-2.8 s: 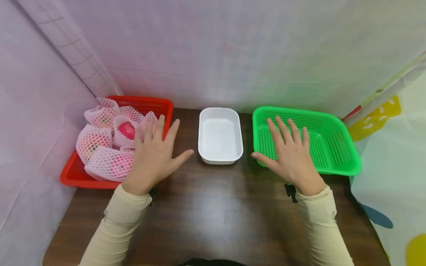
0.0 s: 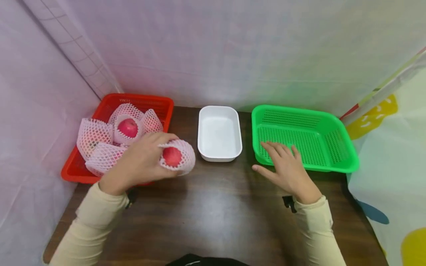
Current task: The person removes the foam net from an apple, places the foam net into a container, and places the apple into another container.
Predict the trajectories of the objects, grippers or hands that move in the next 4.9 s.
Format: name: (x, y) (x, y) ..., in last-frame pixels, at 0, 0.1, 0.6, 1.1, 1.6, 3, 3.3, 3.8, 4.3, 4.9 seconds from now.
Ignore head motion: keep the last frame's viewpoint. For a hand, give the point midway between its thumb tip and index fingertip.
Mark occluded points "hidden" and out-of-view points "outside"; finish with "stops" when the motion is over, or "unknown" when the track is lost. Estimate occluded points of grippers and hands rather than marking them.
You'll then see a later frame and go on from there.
red-yellow apple: hidden (183, 165) (207, 186) (210, 187) (213, 189) (245, 183) stops
white foam net: hidden (190, 165) (204, 186) (207, 188) (210, 190) (213, 162) (216, 128) (217, 121) (213, 126) (213, 126)

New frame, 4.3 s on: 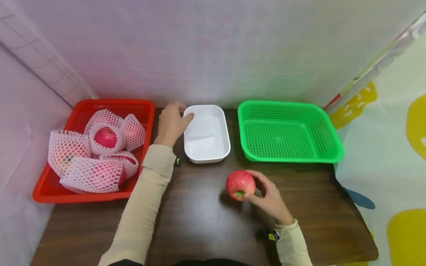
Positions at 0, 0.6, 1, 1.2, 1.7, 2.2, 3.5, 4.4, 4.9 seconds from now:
red-yellow apple: (240, 185) (238, 186) (252, 164) (262, 140) (257, 120) (252, 122) stops
left hand: (188, 113) (188, 182) (190, 189) (191, 188) (189, 190) (189, 190) (189, 185) (130, 135) (122, 133)
right hand: (243, 183) (240, 184) (253, 164) (262, 141) (253, 123) (250, 121) (236, 171) (235, 181) (235, 183)

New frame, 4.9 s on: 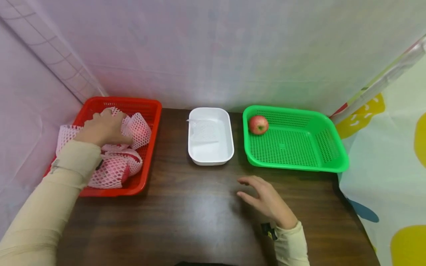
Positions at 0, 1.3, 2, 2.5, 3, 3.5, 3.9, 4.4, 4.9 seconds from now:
deep red apple: hidden (140, 133) (191, 193) (199, 194) (209, 196) (214, 196) (220, 192) (241, 185) (243, 186)
white foam net: (116, 144) (143, 135) (189, 199) (197, 199) (207, 199) (210, 201) (210, 197) (207, 166) (213, 145)
left hand: (129, 131) (142, 135) (194, 191) (201, 195) (211, 198) (216, 198) (213, 193) (206, 165) (213, 143)
right hand: (237, 186) (233, 188) (231, 192) (228, 189) (215, 193) (214, 194) (220, 191) (239, 184) (241, 185)

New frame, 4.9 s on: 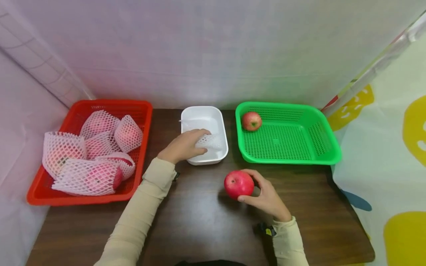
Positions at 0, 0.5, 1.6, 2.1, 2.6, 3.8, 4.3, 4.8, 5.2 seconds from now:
deep red apple: (239, 185) (238, 183) (277, 124) (266, 121) stops
white foam net: (87, 177) (87, 177) (87, 177) (87, 177) (87, 177) (87, 177) (87, 177) (106, 174) (108, 173)
left hand: (207, 142) (196, 158) (189, 199) (186, 202) (188, 201) (173, 190) (117, 168) (115, 173) (113, 176)
right hand: (237, 183) (238, 182) (274, 125) (265, 123) (267, 117) (231, 182) (232, 183) stops

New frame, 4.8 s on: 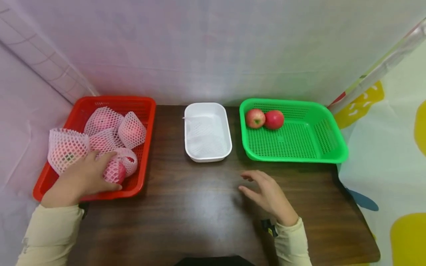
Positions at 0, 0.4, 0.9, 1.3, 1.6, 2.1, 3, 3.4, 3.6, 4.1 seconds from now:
pink-red streaked apple: (111, 172) (112, 171) (122, 167) (164, 181) (188, 189) (199, 189) (219, 186) (232, 183) (233, 184) (236, 183)
white foam net: (109, 172) (110, 171) (118, 168) (160, 185) (186, 191) (197, 190) (204, 191) (196, 164) (203, 123) (213, 102)
left hand: (119, 170) (117, 173) (127, 166) (171, 179) (194, 188) (204, 189) (209, 186) (200, 157) (203, 121) (211, 101)
right hand: (239, 181) (238, 182) (239, 182) (239, 184) (237, 187) (216, 193) (217, 186) (230, 182) (231, 183) (235, 181)

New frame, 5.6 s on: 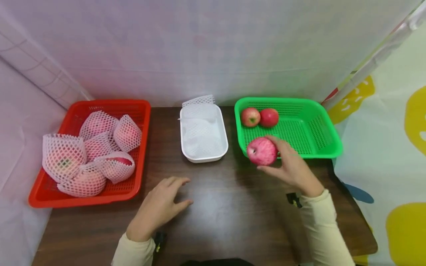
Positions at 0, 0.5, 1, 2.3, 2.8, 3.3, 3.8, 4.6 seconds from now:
pink-red streaked apple: (262, 151) (292, 114) (285, 118) stops
apple in white foam net: (127, 134) (127, 134) (127, 134) (127, 134) (127, 134) (131, 137) (131, 133) (162, 165)
left hand: (189, 190) (187, 194) (186, 196) (171, 178) (134, 137) (131, 139) (135, 135) (163, 166)
right hand: (260, 152) (290, 115) (286, 115) (246, 174) (246, 177) (247, 181) (246, 180) (238, 183)

